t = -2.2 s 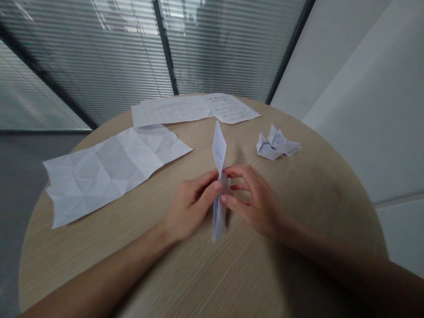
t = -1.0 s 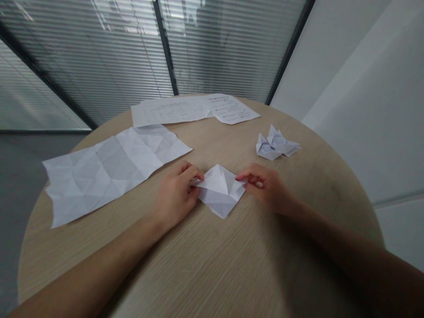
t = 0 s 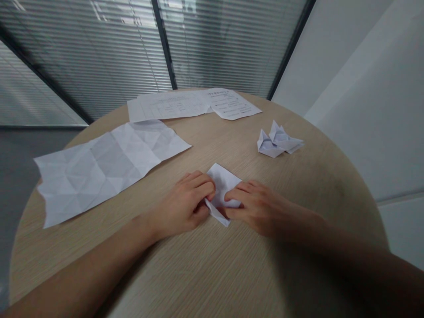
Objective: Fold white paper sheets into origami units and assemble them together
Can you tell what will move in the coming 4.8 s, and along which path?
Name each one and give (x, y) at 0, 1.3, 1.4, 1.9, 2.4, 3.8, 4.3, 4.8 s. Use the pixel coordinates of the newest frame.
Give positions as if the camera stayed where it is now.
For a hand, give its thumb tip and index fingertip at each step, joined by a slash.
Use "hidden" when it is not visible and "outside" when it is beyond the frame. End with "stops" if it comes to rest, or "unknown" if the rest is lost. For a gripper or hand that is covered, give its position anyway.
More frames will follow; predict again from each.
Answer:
white origami paper boat: (221, 193) (224, 173) (231, 181) (226, 190) (221, 197) (223, 199) (225, 195) (225, 195)
left hand: (203, 204)/(210, 206) (217, 194)/(213, 176) (217, 199)/(214, 164) (204, 204)/(223, 191) (203, 200)/(213, 204) (208, 195)/(214, 195) (208, 192)/(216, 187) (206, 189)/(215, 182)
right hand: (234, 213)/(223, 216) (244, 177)/(236, 159) (250, 177)/(234, 160) (236, 189)/(233, 186) (231, 208)/(220, 210) (237, 199)/(241, 198) (240, 187)/(233, 172) (244, 188)/(233, 176)

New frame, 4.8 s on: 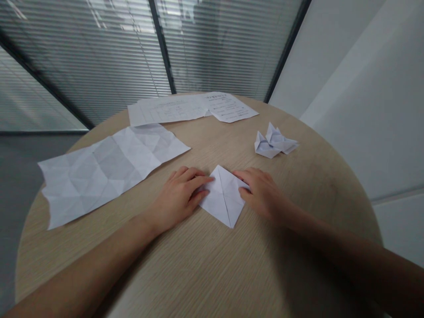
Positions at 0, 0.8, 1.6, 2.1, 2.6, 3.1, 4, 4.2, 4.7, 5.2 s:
white origami paper boat: (224, 195) (228, 183) (224, 190) (224, 196) (225, 202) (225, 201) (232, 192) (232, 188) (226, 185) (238, 189)
left hand: (206, 190)/(214, 182) (203, 190)/(208, 194) (204, 190)/(211, 171) (203, 190)/(211, 184) (202, 193)/(209, 200) (227, 223)/(211, 200) (213, 187)/(212, 190) (218, 194)/(219, 192) (221, 202)/(216, 188) (232, 215)/(228, 190)
right hand: (242, 188)/(231, 176) (250, 180)/(243, 188) (241, 185)/(234, 165) (238, 189)/(238, 189) (244, 193)/(232, 199) (227, 214)/(223, 192) (228, 203)/(226, 193) (223, 203)/(222, 191) (220, 206)/(222, 183) (227, 189)/(232, 180)

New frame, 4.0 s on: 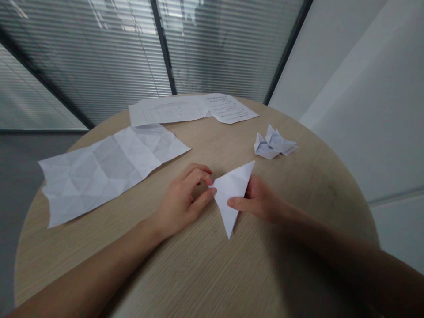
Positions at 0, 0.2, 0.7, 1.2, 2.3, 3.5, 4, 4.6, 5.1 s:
white origami paper boat: (232, 193) (232, 189) (226, 186) (237, 190) (222, 198) (226, 178) (221, 190) (224, 199) (227, 197)
left hand: (213, 188)/(211, 190) (217, 195)/(219, 193) (220, 203)/(216, 188) (232, 215)/(227, 190) (214, 195)/(203, 206) (207, 184)/(217, 185) (212, 194)/(213, 197) (214, 201)/(215, 203) (223, 205)/(220, 186)
right hand: (227, 203)/(225, 193) (222, 203)/(221, 192) (220, 207)/(222, 184) (227, 189)/(231, 180) (231, 194)/(235, 201) (239, 182)/(233, 190) (233, 191)/(229, 192) (231, 200)/(228, 197) (226, 205)/(225, 194)

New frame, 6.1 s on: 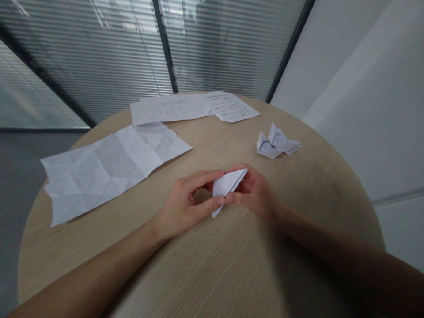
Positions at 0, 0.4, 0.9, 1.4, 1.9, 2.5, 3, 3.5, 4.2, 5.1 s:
white origami paper boat: (227, 185) (225, 182) (227, 181) (224, 184) (221, 188) (221, 190) (221, 189) (222, 195) stops
left hand: (228, 201)/(229, 178) (224, 197)/(227, 171) (211, 183)/(223, 183) (217, 192)/(219, 188) (220, 189)/(218, 182) (211, 198)/(220, 202) (213, 193)/(216, 173) (208, 194)/(216, 199) (215, 198)/(223, 192) (219, 196)/(224, 199)
right hand: (222, 201)/(228, 178) (223, 194)/(216, 172) (234, 186)/(227, 182) (231, 190)/(230, 188) (224, 190)/(225, 181) (232, 194)/(223, 199) (233, 190)/(221, 174) (233, 190)/(231, 195) (228, 200)/(224, 192) (231, 195)/(228, 203)

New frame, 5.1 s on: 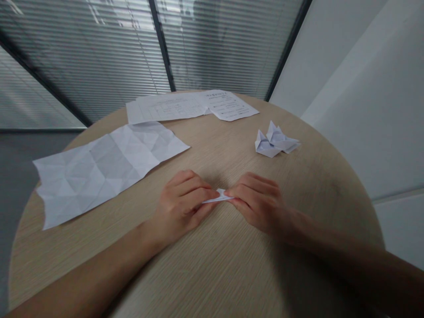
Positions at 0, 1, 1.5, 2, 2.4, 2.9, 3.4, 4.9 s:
white origami paper boat: (221, 196) (225, 187) (222, 187) (221, 191) (226, 187) (228, 169) (230, 170) (283, 128)
left hand: (216, 197)/(222, 200) (212, 190)/(216, 190) (213, 191)/(216, 189) (211, 191)/(213, 195) (209, 187)/(214, 191) (188, 170)/(192, 174) (191, 172)/(195, 177) (194, 176)/(197, 177)
right hand: (228, 195)/(225, 203) (229, 194)/(229, 182) (229, 186)/(227, 189) (223, 197)/(224, 195) (233, 186)/(234, 191) (258, 170)/(262, 174) (259, 169)/(263, 172) (300, 135)/(305, 135)

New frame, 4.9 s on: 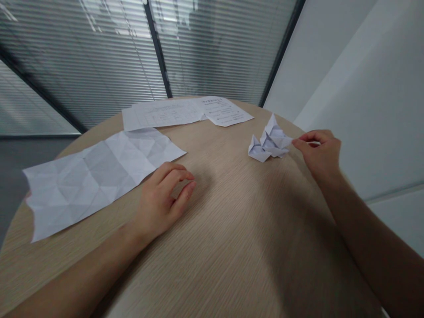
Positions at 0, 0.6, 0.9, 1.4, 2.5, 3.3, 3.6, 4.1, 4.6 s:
white origami paper boat: (277, 133) (282, 139) (280, 141) stops
creased white paper sheet: (99, 176) (99, 176) (99, 176) (98, 178) hidden (210, 215) (209, 215) (209, 217) (204, 187)
left hand: (191, 182)/(193, 183) (191, 182)/(193, 182) (191, 181)/(192, 181) (165, 163)/(151, 149) unknown
right hand: (293, 140)/(298, 140) (287, 139)/(293, 140) (283, 142)/(290, 140) (293, 137)/(297, 136) (290, 140)/(293, 138) (218, 238)/(207, 193) (242, 235)/(227, 192) (261, 225)/(243, 199) (252, 186)/(244, 179)

